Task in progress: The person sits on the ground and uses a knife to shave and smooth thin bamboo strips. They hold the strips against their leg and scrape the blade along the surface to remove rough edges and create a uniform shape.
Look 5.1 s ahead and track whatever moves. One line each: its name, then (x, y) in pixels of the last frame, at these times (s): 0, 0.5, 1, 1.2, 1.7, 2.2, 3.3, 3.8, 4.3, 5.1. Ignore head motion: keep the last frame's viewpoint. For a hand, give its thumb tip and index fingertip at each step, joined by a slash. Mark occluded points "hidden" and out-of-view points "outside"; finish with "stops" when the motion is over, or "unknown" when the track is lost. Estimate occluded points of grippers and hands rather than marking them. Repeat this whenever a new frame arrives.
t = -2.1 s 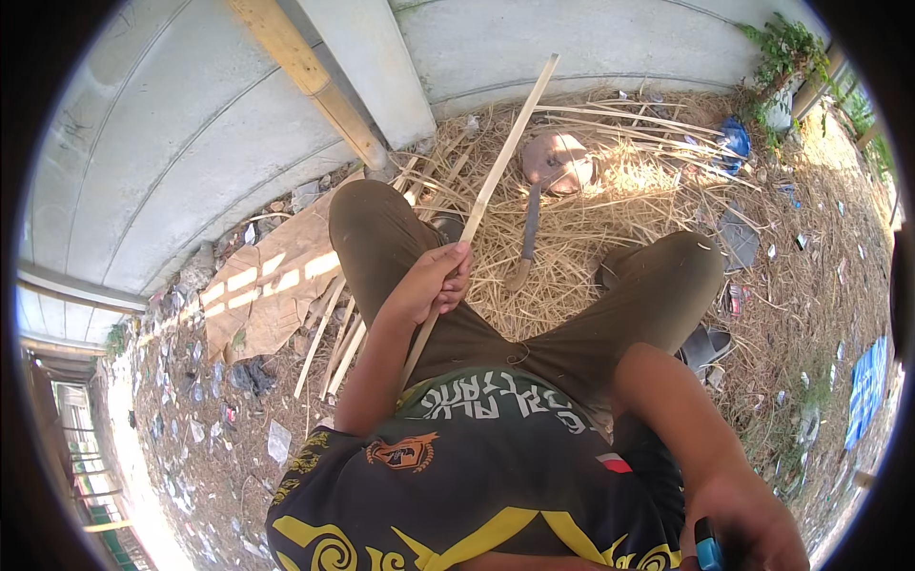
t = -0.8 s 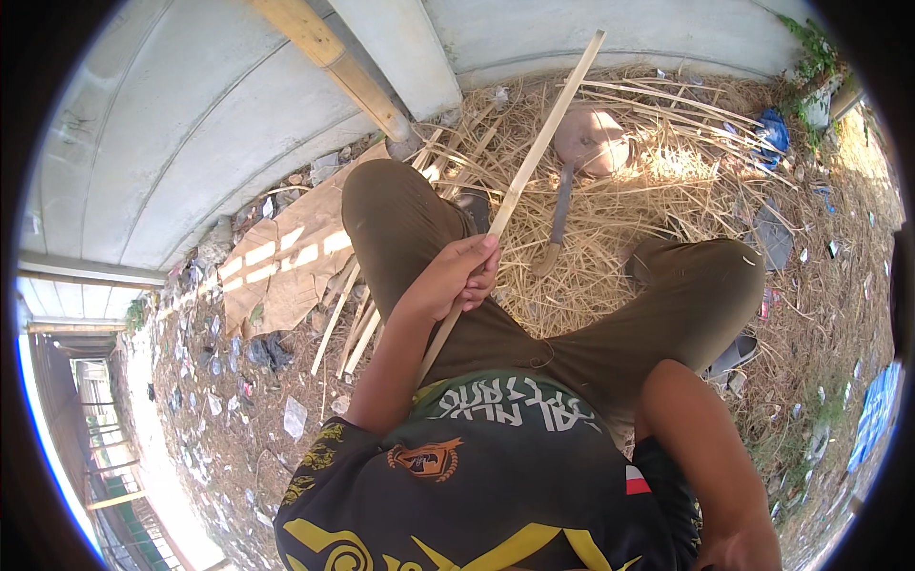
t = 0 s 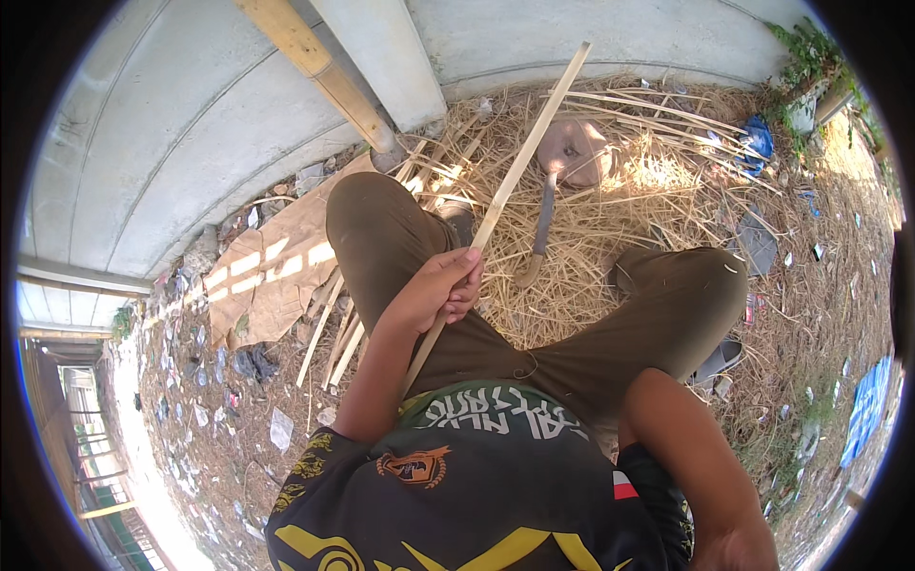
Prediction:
long thin bamboo strip: (489, 223) (496, 218) (494, 147) (466, 38) (521, 32) (491, 54) (466, 83) hidden hidden (436, 91)
blue utility knife: hidden (778, 548) (843, 255) (699, 169) (593, 232) (575, 269) (583, 300) stops
left hand: (475, 248)/(469, 279) (470, 240)/(490, 268) (429, 188)/(424, 190) (424, 81)/(416, 76) (521, 56)/(514, 61) (503, 68)/(495, 70) (472, 51)/(466, 42) unknown

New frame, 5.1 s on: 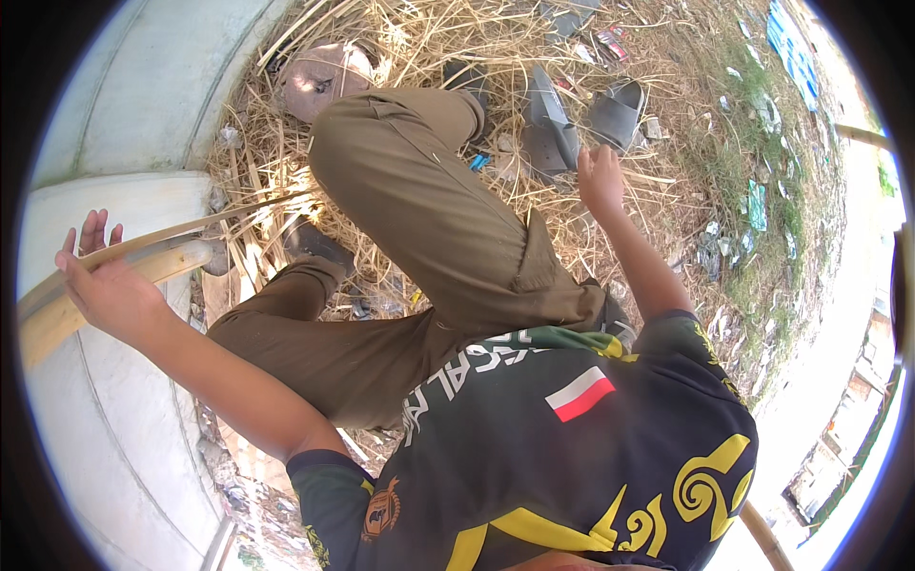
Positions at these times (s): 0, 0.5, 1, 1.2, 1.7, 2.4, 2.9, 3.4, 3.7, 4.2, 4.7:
long thin bamboo strip: (150, 238) hidden hidden hidden hidden hidden hidden hidden hidden (130, 554) hidden
large black knife: (555, 121) (537, 82) (143, 248) (185, 276) (489, 229) (526, 192) (473, 181) (362, 205) (309, 220) (369, 93) (624, 81)
right hand: (578, 157)/(593, 157) (533, 92)/(538, 108) (291, 280)/(325, 310) (304, 325)/(347, 351) (526, 325)/(489, 353) (551, 292)/(519, 328) (517, 276)/(501, 308) (419, 274)/(434, 303) (374, 255)/(406, 284) (421, 204)/(437, 242) (503, 202)/(463, 250)

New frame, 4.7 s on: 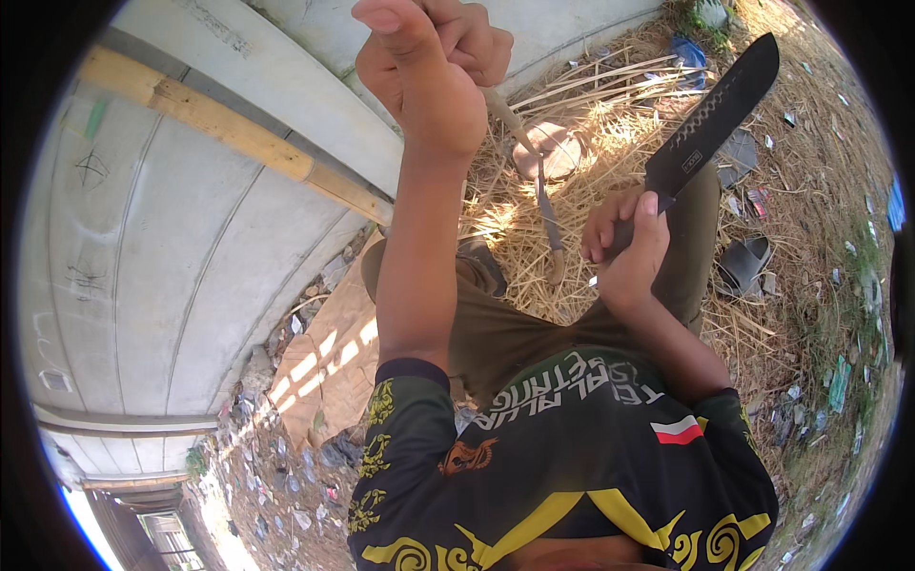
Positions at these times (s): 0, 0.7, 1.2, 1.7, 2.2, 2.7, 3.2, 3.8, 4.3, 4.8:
long thin bamboo strip: (497, 106) (490, 104) (486, 109) (462, 100) (464, 113) (467, 84) (503, 77) (516, 66) (528, 68) (515, 74)
large black knife: (691, 147) (602, 124) (652, 117) (504, 132) (505, 143) (546, 177) (550, 174) (622, 113) (608, 120) (548, 113)
left hand: (341, 14)/(436, 52) (299, 40)/(405, 60) (304, 48)/(408, 65) (268, 58)/(370, 68) (258, 82)/(363, 86) (242, 52)/(345, 40) (288, 18)/(369, 19) outside/(419, 28) outside/(445, 21) outside/(439, 26)
right hand: (640, 194)/(615, 222) (604, 187)/(599, 222) (587, 174)/(571, 201) (523, 172)/(530, 209) (516, 191)/(528, 217) (545, 197)/(547, 222) (545, 195)/(546, 226) (590, 155)/(575, 191) (577, 161)/(569, 196) (564, 159)/(568, 199)

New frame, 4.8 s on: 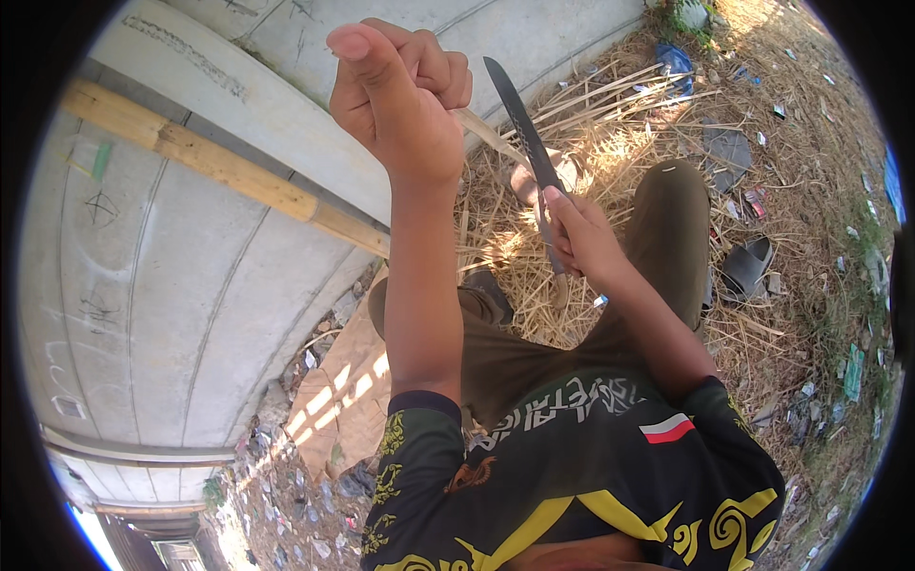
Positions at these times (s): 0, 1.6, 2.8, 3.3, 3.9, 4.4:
long thin bamboo strip: (478, 127) (444, 146) (460, 146) (467, 148) (461, 152) (440, 146)
large black knife: (532, 146) (572, 183) (543, 158) (518, 199) (573, 162) (514, 172)
left hand: (335, 45)/(408, 84) (271, 182)/(354, 142) (280, 191)/(378, 128) (302, 320)/(376, 131) (318, 320)/(381, 136) (291, 289)/(339, 135)
right hand: (552, 189)/(559, 228) (547, 240)/(541, 265) (536, 222)/(537, 248) (531, 231)/(537, 254) (543, 233)/(540, 248) (531, 257)/(532, 269)

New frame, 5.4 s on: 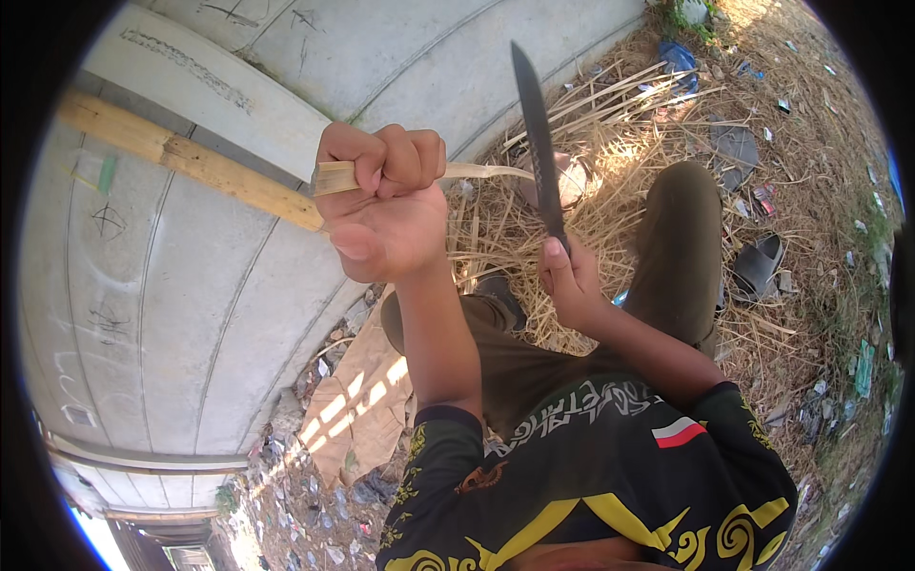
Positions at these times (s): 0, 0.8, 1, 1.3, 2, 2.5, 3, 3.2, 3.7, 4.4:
long thin bamboo strip: (453, 170) (464, 182) (439, 190) (392, 246) (369, 297) (413, 275) (492, 241) (487, 212) (485, 180) (558, 187)
blue utility knife: (620, 298) (620, 298) (620, 298) (620, 298) (620, 298) (568, 260) (473, 200) (449, 205) (476, 139) (548, 221)
large black knife: (543, 164) (510, 189) (554, 230) (593, 238) (592, 255) stops
left hand: (346, 229)/(375, 175) (423, 174)/(375, 225) (354, 177)/(338, 227) (211, 373)/(259, 376) (339, 502)/(351, 502) (349, 479)/(365, 477) (341, 437)/(368, 430) (338, 385)/(369, 383) (376, 255)/(324, 266) (540, 292)/(550, 318)
right hand: (533, 235)/(540, 263) (534, 240)/(548, 266) (547, 245)/(553, 267) (577, 260)/(593, 258) (645, 301)/(651, 291) (628, 301)/(629, 296) (508, 213)/(507, 201) (489, 185)/(487, 193) (515, 123)/(523, 152) (567, 214)/(578, 215)

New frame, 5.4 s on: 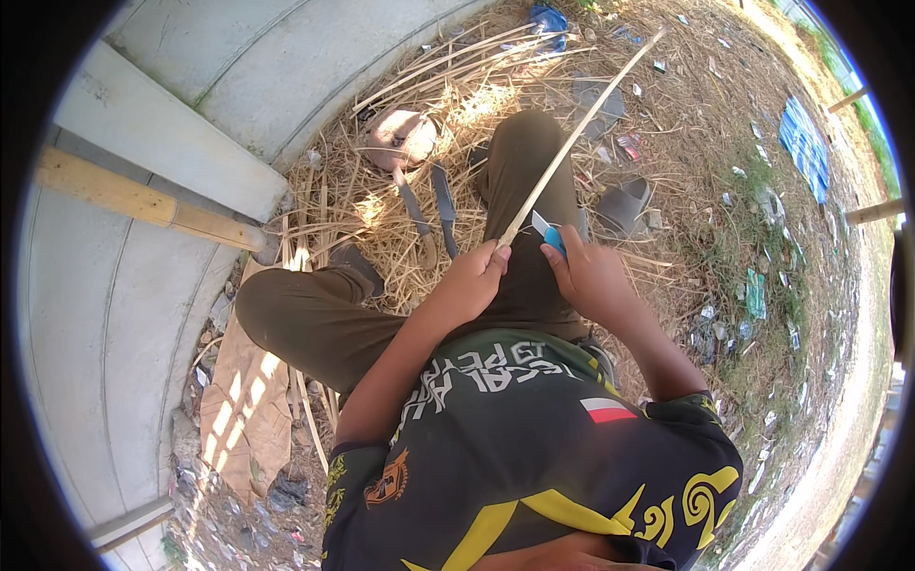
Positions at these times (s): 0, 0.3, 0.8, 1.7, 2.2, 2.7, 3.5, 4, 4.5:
long thin bamboo strip: (538, 191) (560, 222) (550, 240) (531, 247) (512, 273) (527, 264) (543, 258) (526, 273) (506, 278)
blue utility knife: (552, 237) (542, 250) (539, 264) (525, 268) (534, 254) (537, 267) (539, 273) (547, 268) (561, 261)
left hand: (508, 247)/(501, 270) (517, 273)/(503, 295) (507, 279)/(499, 308) (468, 313)/(458, 338) (418, 373)/(408, 399) (488, 312)/(469, 295) (508, 294)/(492, 321) (452, 339)/(432, 366) (391, 391)/(383, 419)
right hand: (546, 250)/(565, 246) (537, 263)/(559, 263) (535, 274)/(558, 277) (522, 275)/(547, 282) (522, 273)/(541, 276) (532, 279)/(554, 283) (536, 282)/(558, 290) (542, 279)/(561, 288) (553, 269)/(565, 280)

